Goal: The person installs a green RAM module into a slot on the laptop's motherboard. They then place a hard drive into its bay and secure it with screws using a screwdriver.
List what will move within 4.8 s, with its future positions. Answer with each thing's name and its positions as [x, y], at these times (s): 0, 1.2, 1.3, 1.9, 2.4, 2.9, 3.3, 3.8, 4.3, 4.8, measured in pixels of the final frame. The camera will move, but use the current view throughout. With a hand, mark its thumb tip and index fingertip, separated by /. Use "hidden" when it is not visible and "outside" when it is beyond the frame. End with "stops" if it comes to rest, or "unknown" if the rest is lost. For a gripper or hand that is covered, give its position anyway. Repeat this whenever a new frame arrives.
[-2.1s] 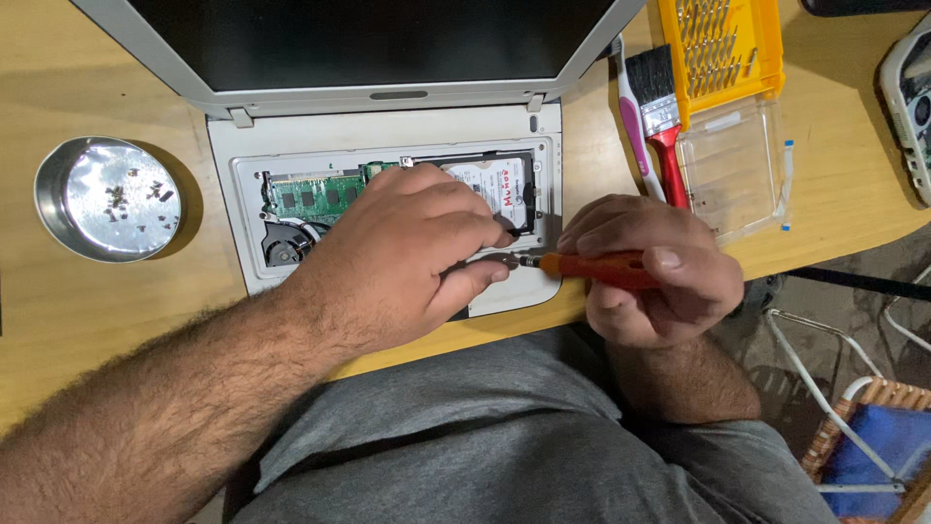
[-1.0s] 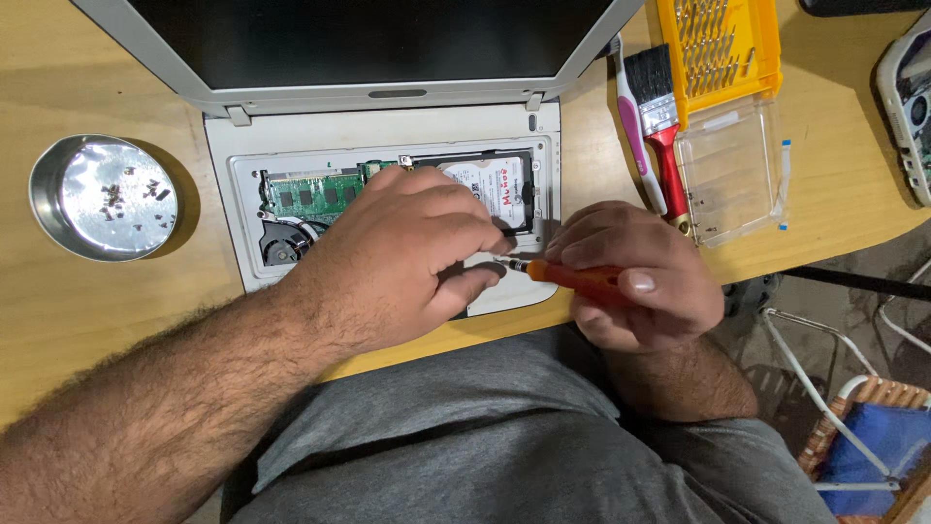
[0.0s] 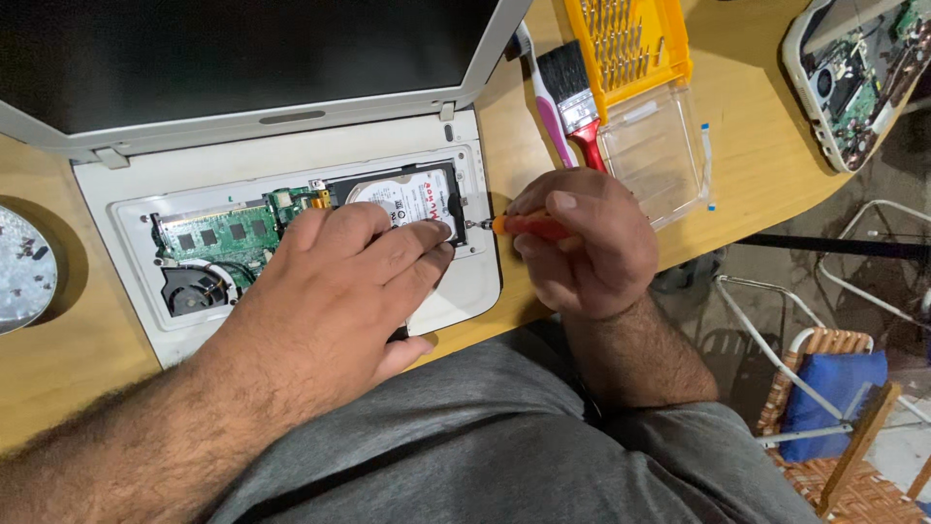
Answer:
orange-red screwdriver: [529, 224] [527, 207] [529, 205] [533, 179] [532, 179] [535, 177] [538, 177] [538, 185] [535, 192] [532, 205]
right hand: [526, 230]/[556, 199] [527, 213]/[563, 162] [532, 208]/[564, 159] [539, 166]/[574, 136] [534, 163]/[570, 129] [538, 166]/[573, 129] [542, 163]/[575, 134] [541, 176]/[571, 145] [537, 184]/[573, 153] [534, 202]/[576, 160]

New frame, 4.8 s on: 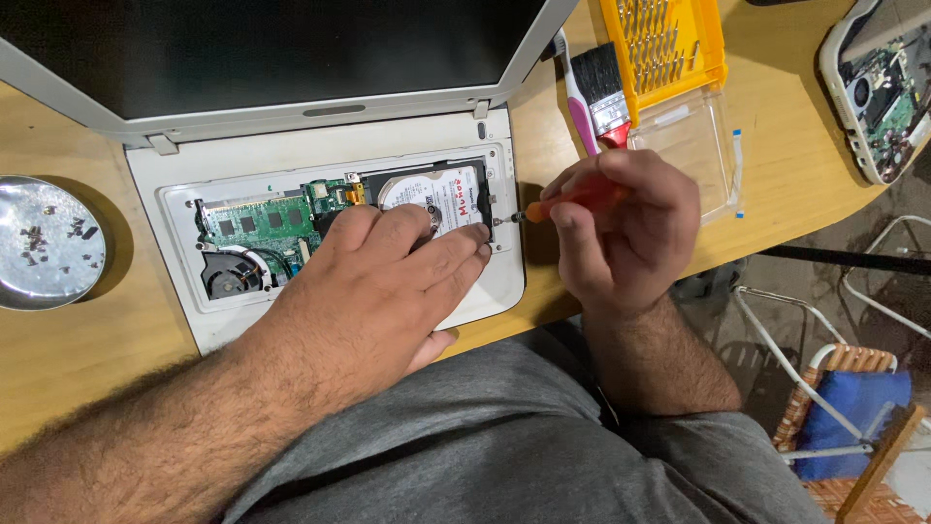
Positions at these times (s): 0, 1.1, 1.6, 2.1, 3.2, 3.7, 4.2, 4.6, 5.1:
orange-red screwdriver: [564, 204] [547, 224] [547, 227] [548, 226] [550, 228] [549, 225] [548, 227] [543, 227] [530, 228]
left hand: [447, 337]/[475, 247] [448, 338]/[473, 246] [455, 331]/[495, 246] [458, 332]/[493, 243] [459, 337]/[484, 232] [458, 337]/[485, 230] [457, 335]/[486, 232] [458, 338]/[485, 230] [459, 338]/[480, 236]
right hand: [566, 202]/[611, 161] [536, 232]/[573, 204] [534, 234]/[572, 207] [540, 227]/[577, 204] [542, 229]/[576, 206] [540, 228]/[573, 206] [540, 229]/[573, 207] [526, 225]/[570, 204] [533, 233]/[552, 225]

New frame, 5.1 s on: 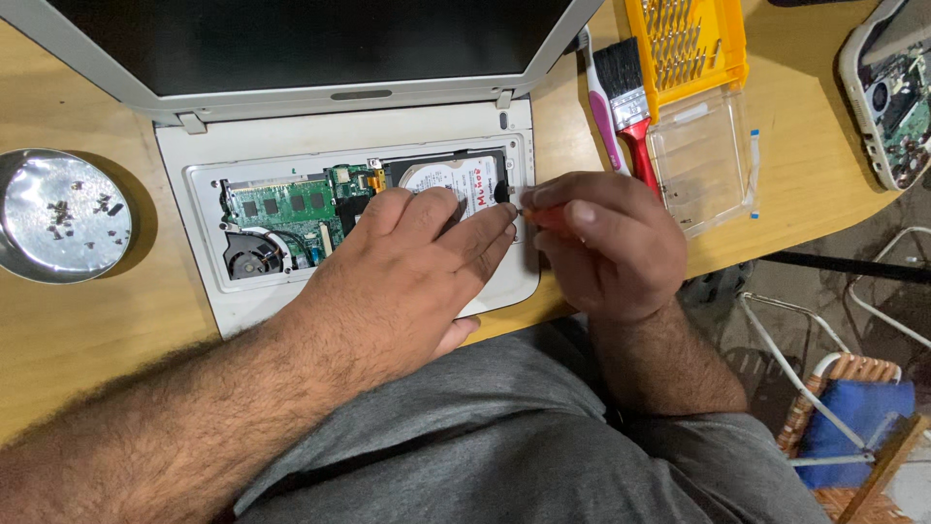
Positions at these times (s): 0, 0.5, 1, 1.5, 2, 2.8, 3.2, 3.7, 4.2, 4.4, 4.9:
right hand: [554, 222]/[577, 213] [563, 221]/[596, 204] [563, 224]/[599, 206] [562, 225]/[597, 208] [555, 227]/[598, 206] [565, 223]/[601, 220] [544, 226]/[596, 213] [572, 230]/[583, 213] [544, 239]/[609, 212] [568, 242]/[578, 227] [616, 257]/[599, 198]

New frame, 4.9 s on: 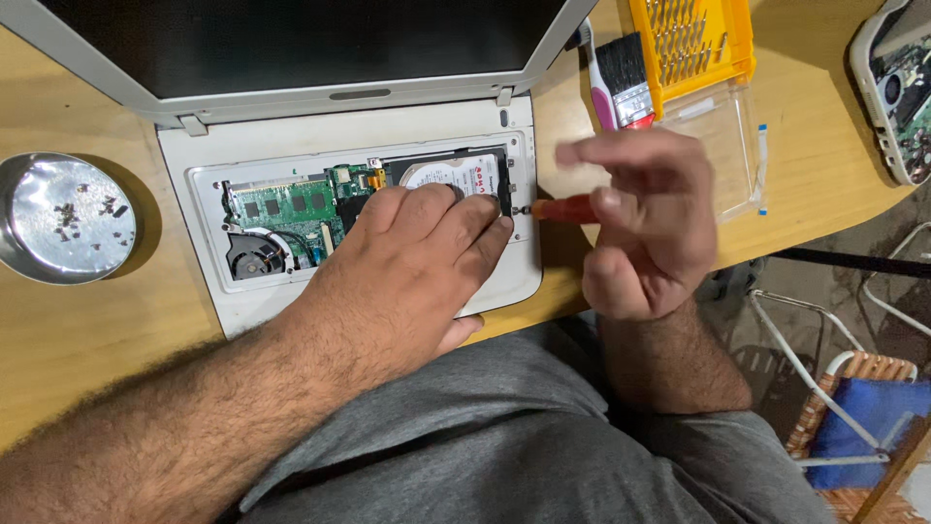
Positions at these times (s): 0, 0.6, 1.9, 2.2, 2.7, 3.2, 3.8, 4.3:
left hand: [473, 334]/[500, 216] [474, 333]/[504, 221] [452, 303]/[436, 255] [460, 304]/[438, 257] [460, 305]/[444, 250] stops
right hand: [613, 256]/[596, 197] [565, 236]/[593, 201] [559, 224]/[592, 207] [540, 229]/[610, 210] [538, 210]/[591, 204] [539, 209]/[591, 203] [543, 204]/[612, 200] [542, 209]/[588, 210]

